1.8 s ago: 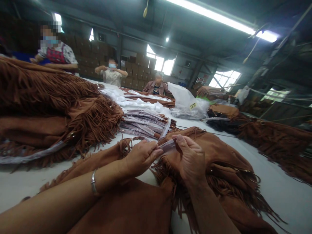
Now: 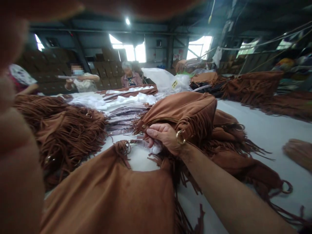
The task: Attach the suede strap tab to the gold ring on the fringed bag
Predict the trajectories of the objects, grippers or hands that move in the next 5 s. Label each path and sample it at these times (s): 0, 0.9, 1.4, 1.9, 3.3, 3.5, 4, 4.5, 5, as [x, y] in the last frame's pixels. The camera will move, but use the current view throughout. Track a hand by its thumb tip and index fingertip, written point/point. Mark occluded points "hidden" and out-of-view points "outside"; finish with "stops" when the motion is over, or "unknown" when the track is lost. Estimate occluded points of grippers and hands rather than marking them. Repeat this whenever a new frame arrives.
brown fringed suede bag with gold ring: [117, 195] [115, 221] [96, 214] [93, 192] [93, 205] [91, 204] [92, 211] [85, 211] [90, 206]
plastic-wrapped suede strap with tab: [154, 147] [162, 146] [154, 139] [149, 142] [145, 143] [147, 142] [149, 144] [149, 146] [148, 149]
right hand: [148, 130]/[149, 139] [154, 120]/[156, 128] [147, 133]/[150, 134] [140, 139]/[142, 139] [137, 143]/[142, 143] [139, 142]/[144, 141] [139, 145]/[144, 142] [145, 133]/[147, 131] [146, 126]/[147, 137]

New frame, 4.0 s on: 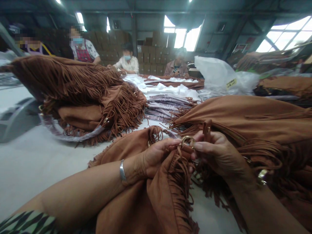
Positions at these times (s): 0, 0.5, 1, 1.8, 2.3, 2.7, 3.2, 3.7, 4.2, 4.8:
brown fringed suede bag with gold ring: [151, 192] [148, 190] [150, 186] [151, 184] [151, 185] [148, 187] [145, 187] [148, 190] [148, 218] [153, 205]
plastic-wrapped suede strap with tab: [204, 148] [200, 150] [199, 152] [201, 160] [203, 162] [202, 163] [199, 164] [211, 164] [219, 171] [219, 174]
left hand: [180, 141]/[185, 147] [187, 145]/[196, 133] [193, 152]/[195, 141] [194, 163]/[198, 150] [195, 166]/[199, 149] [193, 167]/[201, 156] [195, 164]/[194, 153] [203, 168]/[194, 142] [202, 171]/[190, 139] [205, 184]/[211, 151]
right hand: [193, 144]/[195, 143] [202, 134]/[202, 132] [206, 126]/[199, 138] [208, 150]/[212, 170] [208, 150]/[208, 168] [209, 153]/[212, 171] [202, 158]/[202, 165] [203, 156]/[206, 159] [206, 163]/[207, 163] [215, 173]/[217, 172]

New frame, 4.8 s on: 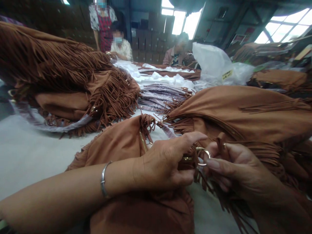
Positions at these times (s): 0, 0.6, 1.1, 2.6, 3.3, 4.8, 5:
brown fringed suede bag with gold ring: [139, 195] [136, 194] [139, 187] [136, 193] [137, 190] [139, 189] [141, 189]
plastic-wrapped suede strap with tab: [211, 161] [205, 159] [208, 154] [196, 158] [196, 157] [200, 156] [204, 159]
left hand: [196, 171]/[204, 139] [189, 156]/[184, 142] [194, 166]/[197, 147] [190, 174]/[190, 163] [194, 181]/[195, 163] [193, 181]/[201, 164] [194, 178]/[199, 162]
right hand: [207, 160]/[209, 160] [194, 153]/[191, 150] [202, 149]/[201, 156] [195, 144]/[202, 160] [196, 145]/[201, 160] [202, 140]/[202, 156] [207, 140]/[199, 153]

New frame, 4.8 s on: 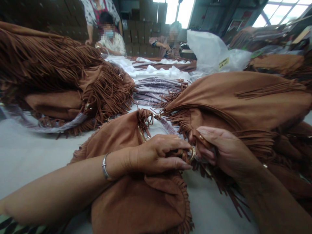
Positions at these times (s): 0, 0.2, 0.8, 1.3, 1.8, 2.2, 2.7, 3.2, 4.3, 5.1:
brown fringed suede bag with gold ring: [136, 180] [138, 179] [142, 179] [144, 175] [145, 180] [142, 184] [141, 182] [140, 181] [136, 183] [132, 187]
plastic-wrapped suede strap with tab: [196, 144] [200, 147] [195, 144] [196, 141] [197, 145] [197, 148] [195, 149] [195, 148] [191, 147] [184, 144]
left hand: [189, 168]/[197, 151] [190, 165]/[195, 150] [173, 127]/[180, 129] [170, 122]/[179, 128] [180, 147]/[187, 151] [192, 170]/[195, 157] [190, 169]/[192, 156] [188, 166]/[191, 153] [190, 179]/[194, 166] [194, 180]/[191, 169]
right hand: [197, 128]/[198, 144] [202, 128]/[194, 141] [201, 128]/[196, 144] [204, 127]/[203, 147] [200, 130]/[201, 148] [196, 134]/[206, 151] [196, 136]/[204, 154] [194, 136]/[201, 154] [193, 139]/[198, 155] [186, 141]/[192, 153]

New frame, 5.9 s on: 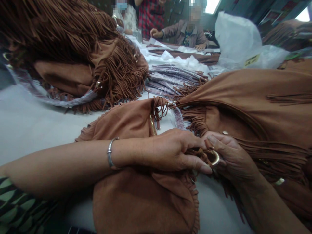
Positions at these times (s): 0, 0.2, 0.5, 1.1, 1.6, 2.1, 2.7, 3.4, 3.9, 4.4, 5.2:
brown fringed suede bag with gold ring: [141, 174] [141, 175] [142, 174] [143, 174] [142, 175] [143, 175] [143, 175] [142, 175] [148, 174] [159, 167] [152, 171]
plastic-wrapped suede strap with tab: [201, 142] [201, 142] [200, 141] [201, 140] [201, 141] [204, 143] [205, 144] [205, 146] [211, 146] [216, 148] [214, 144]
left hand: [215, 175]/[212, 163] [217, 178]/[211, 165] [215, 183]/[209, 161] [213, 176]/[212, 157] [214, 184]/[205, 161] [212, 185]/[211, 159] [213, 185]/[211, 158] [210, 185]/[213, 161] [210, 180]/[214, 157] [205, 132]/[201, 140] [197, 123]/[198, 135]
right hand: [206, 135]/[206, 149] [206, 136]/[206, 151] [206, 137]/[207, 152] [209, 136]/[209, 151] [208, 138]/[209, 153] [210, 141]/[211, 157] [214, 140]/[212, 158] [213, 143]/[212, 161] [216, 139]/[215, 157] [224, 125]/[218, 140] [224, 136]/[215, 157]

